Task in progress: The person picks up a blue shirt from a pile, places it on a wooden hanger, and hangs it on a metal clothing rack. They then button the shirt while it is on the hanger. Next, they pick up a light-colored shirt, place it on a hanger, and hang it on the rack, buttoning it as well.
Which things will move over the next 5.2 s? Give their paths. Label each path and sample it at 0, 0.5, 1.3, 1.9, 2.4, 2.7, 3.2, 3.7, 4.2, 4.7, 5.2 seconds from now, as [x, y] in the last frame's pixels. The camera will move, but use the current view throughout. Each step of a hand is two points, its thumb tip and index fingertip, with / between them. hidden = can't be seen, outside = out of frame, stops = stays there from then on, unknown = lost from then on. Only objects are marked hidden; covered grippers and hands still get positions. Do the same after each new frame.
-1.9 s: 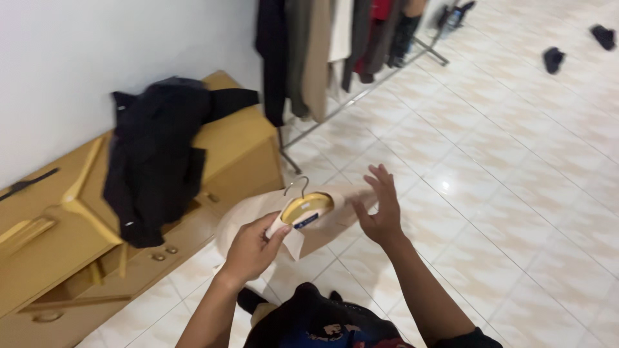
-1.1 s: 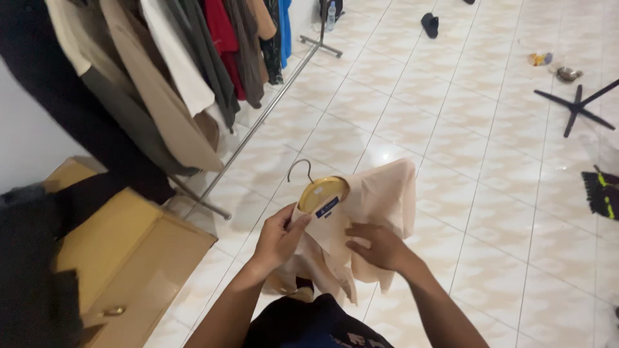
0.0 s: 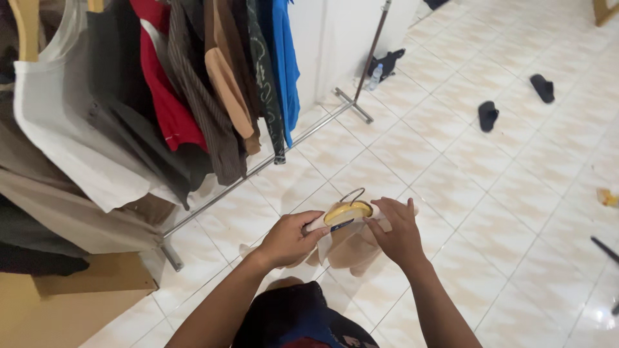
cream collared shirt: [343, 240] [382, 147] [347, 47] outside outside [281, 15] [288, 24] [276, 33] [275, 18] [272, 15] [281, 17]
wooden hanger with white sticker: [348, 210] [402, 85] outside outside outside outside outside stops
left hand: [326, 230]/[327, 218] [364, 146]/[366, 132] [320, 77]/[317, 57] [270, 46]/[269, 47] [256, 51]/[250, 53] [260, 89]/[256, 98] [252, 149]/[250, 154] [280, 148]/[274, 158] [304, 27]/[291, 14] [314, 16]/[290, 1] [310, 24]/[299, 13]
right hand: [368, 221]/[374, 203] [398, 139]/[403, 121] [365, 28]/[366, 9] outside outside outside outside [334, 10]/outside [282, 15]/outside [301, 19]/[298, 17] [302, 25]/[297, 23]

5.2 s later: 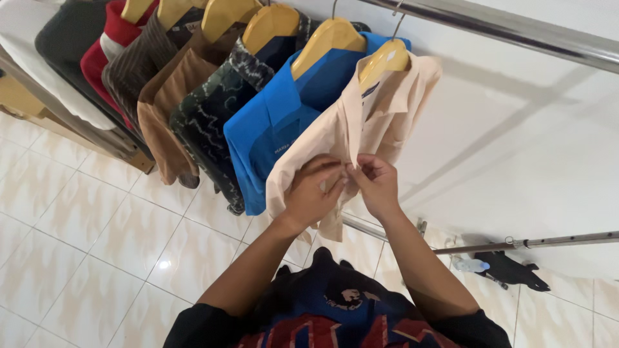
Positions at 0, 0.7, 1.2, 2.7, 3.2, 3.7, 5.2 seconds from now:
left hand: [345, 180]/[345, 162] [345, 183]/[341, 169] [320, 164]/[315, 159] [336, 133]/[345, 135] [349, 132]/[355, 135] [362, 111]/[369, 117] [374, 149]/[373, 130]
right hand: [352, 165]/[353, 157] [343, 179]/[342, 174] [371, 134]/[383, 126] [384, 147]/[391, 142] [376, 134]/[395, 118] [381, 125]/[382, 116] [374, 135]/[379, 129]

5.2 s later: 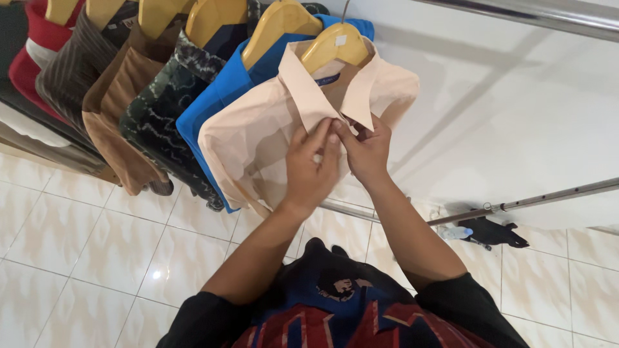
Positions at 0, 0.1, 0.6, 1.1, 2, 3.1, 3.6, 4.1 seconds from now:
cream collared shirt: [308, 121] [307, 121] [304, 120] [306, 120] [305, 115] [307, 105] [309, 105] [306, 111]
left hand: [336, 138]/[333, 119] [333, 133]/[331, 117] [325, 115]/[324, 110] [327, 119]/[329, 116] [313, 130]/[307, 122] [311, 102]/[308, 95] [312, 98]/[306, 89] [316, 121]/[312, 113]
right hand: [337, 123]/[341, 116] [336, 126]/[340, 117] [342, 125]/[343, 112] [336, 122]/[333, 114] [345, 119]/[348, 104] [315, 97]/[320, 88] [332, 86]/[335, 81] [326, 128]/[328, 122]

